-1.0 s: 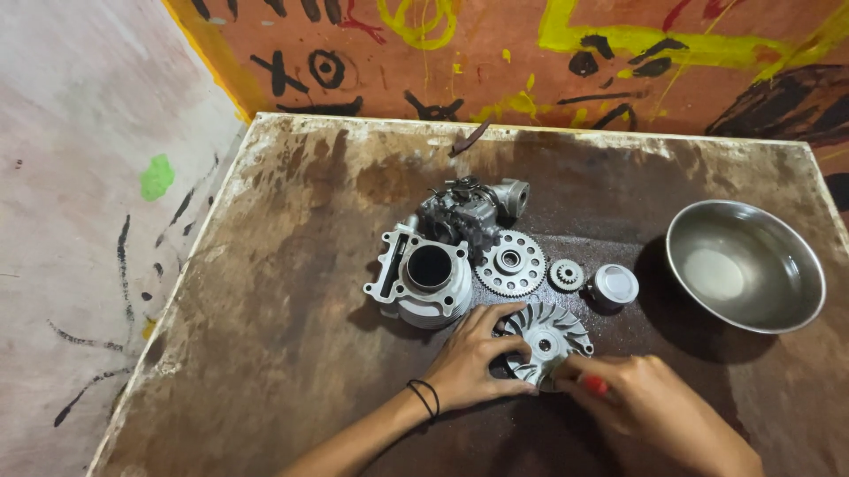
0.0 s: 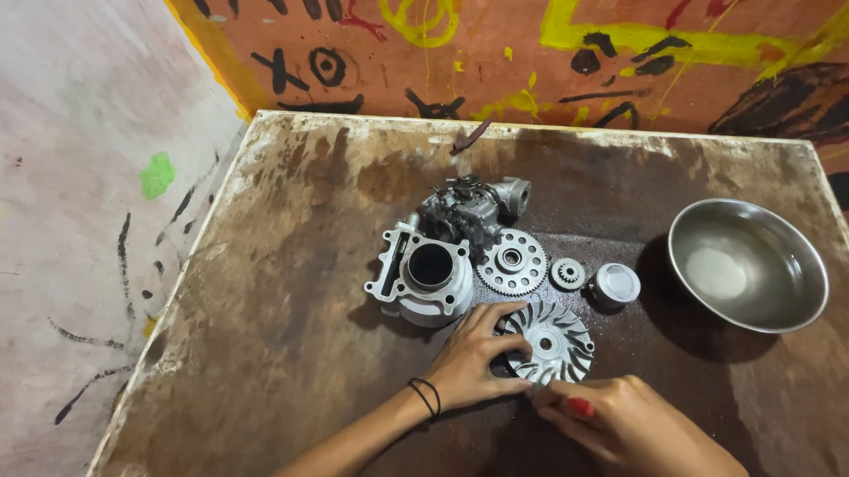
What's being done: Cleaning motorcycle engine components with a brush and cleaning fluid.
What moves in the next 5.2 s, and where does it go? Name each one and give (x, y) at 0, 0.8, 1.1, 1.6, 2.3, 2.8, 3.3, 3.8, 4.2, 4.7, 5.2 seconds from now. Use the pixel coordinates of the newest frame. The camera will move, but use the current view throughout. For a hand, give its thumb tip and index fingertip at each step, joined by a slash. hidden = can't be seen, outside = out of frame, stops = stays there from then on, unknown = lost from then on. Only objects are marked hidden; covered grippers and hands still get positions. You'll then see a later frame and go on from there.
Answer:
small brush with red-tipped handle: (565, 400) (610, 332) (593, 371) (586, 351) (571, 350) (569, 339) (559, 344) (581, 330) (584, 331) (551, 375) (558, 360)
left hand: (526, 389)/(522, 358) (531, 395)/(522, 362) (529, 395)/(521, 361) (530, 396)/(521, 361) (530, 398)/(524, 359) (527, 394)/(523, 354) (529, 396)/(522, 353) (530, 398)/(531, 352) (530, 398)/(518, 337) (531, 401)/(514, 302) (534, 401)/(518, 305)
right hand: (560, 406)/(545, 385) (597, 355)/(582, 325) (587, 375)/(563, 350) (578, 366)/(562, 343) (574, 359)/(550, 331) (554, 348)/(549, 320) (545, 349)/(541, 322) (558, 335)/(555, 309) (556, 344)/(551, 318) (546, 388)/(524, 354) (555, 379)/(536, 351)

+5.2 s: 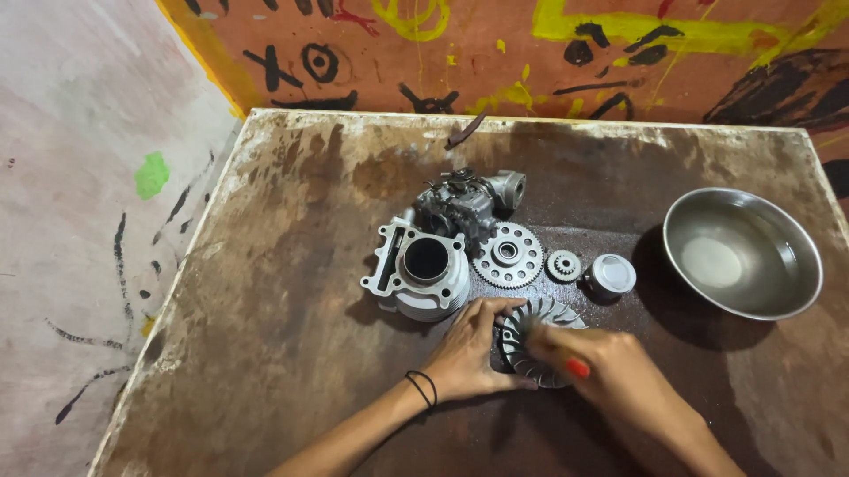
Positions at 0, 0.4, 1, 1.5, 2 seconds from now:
small brush with red-tipped handle: (554, 351) (544, 375) (544, 352) (568, 331) (544, 360)
right hand: (551, 370)/(533, 343) (554, 382)/(531, 358) (535, 359)/(534, 336) (551, 346)/(545, 326) (538, 362)/(530, 337)

